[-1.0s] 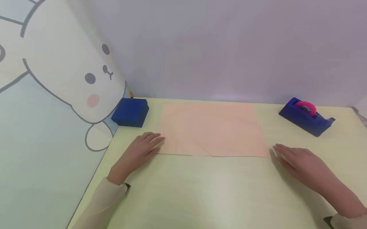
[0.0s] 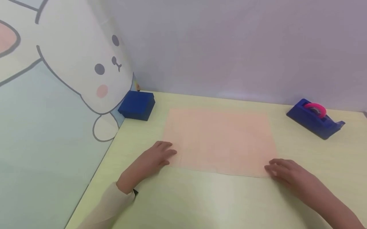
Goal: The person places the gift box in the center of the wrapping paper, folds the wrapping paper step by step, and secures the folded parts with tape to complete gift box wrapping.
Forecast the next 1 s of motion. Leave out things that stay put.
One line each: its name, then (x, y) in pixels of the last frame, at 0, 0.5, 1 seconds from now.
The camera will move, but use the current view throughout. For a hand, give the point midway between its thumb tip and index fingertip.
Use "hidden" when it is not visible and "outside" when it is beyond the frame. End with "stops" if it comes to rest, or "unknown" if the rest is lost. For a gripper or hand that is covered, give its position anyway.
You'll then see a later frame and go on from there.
peach wrapping paper with gray reverse: (220, 141) (219, 148) (217, 154)
left hand: (171, 160) (176, 165) (148, 129)
right hand: (273, 176) (262, 174) (261, 181)

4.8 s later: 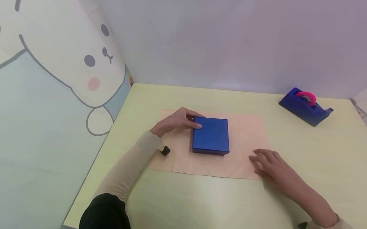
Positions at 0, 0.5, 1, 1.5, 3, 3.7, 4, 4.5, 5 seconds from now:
blue gift box: (210, 135) (213, 135) (213, 138) (213, 137) (231, 140) stops
peach wrapping paper with gray reverse: (210, 144) (210, 144) (210, 144) (210, 144) (210, 144) (233, 149) (235, 148) (231, 148) (218, 145)
left hand: (204, 123) (204, 123) (203, 122) (197, 129) (216, 135) stops
right hand: (255, 167) (255, 167) (255, 167) (237, 146) (281, 146) (287, 146) (284, 137) (264, 124) (233, 121)

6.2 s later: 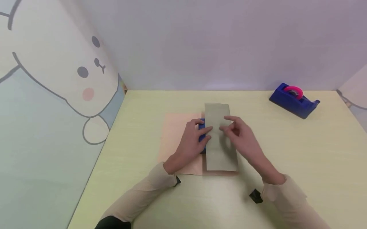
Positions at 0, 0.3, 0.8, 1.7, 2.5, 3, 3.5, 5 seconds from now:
left hand: (212, 132) (211, 133) (213, 133) (213, 133) (174, 126) (166, 134) (165, 136) (181, 123)
right hand: (228, 123) (235, 125) (230, 120) (230, 125) stops

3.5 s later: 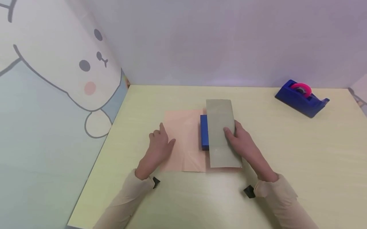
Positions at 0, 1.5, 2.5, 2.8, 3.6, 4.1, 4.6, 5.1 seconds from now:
peach wrapping paper with gray reverse: (211, 137) (213, 135) (217, 134) stops
left hand: (166, 133) (183, 119) (197, 120) (204, 116) (212, 129) (214, 128) (220, 133) (221, 134)

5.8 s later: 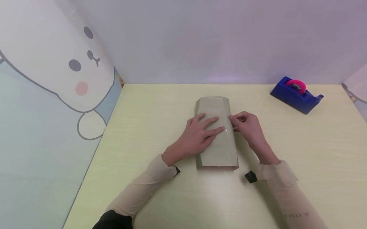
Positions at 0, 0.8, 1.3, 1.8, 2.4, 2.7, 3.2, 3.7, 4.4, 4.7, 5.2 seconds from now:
blue tape dispenser with pink wheel: (295, 96) (295, 96) (295, 96) (295, 96) (295, 96) (293, 97) (281, 104) (273, 108) stops
right hand: (233, 118) (233, 126) (245, 122) (305, 106) (316, 99) (312, 104) (297, 115) (284, 120) (288, 114) (289, 113) (286, 115)

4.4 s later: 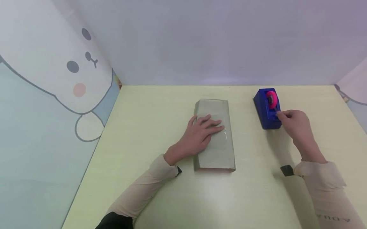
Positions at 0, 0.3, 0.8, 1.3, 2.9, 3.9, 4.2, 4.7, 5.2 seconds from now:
piece of clear tape: hidden hidden hidden hidden hidden (240, 132) (229, 130) (225, 131) (224, 132)

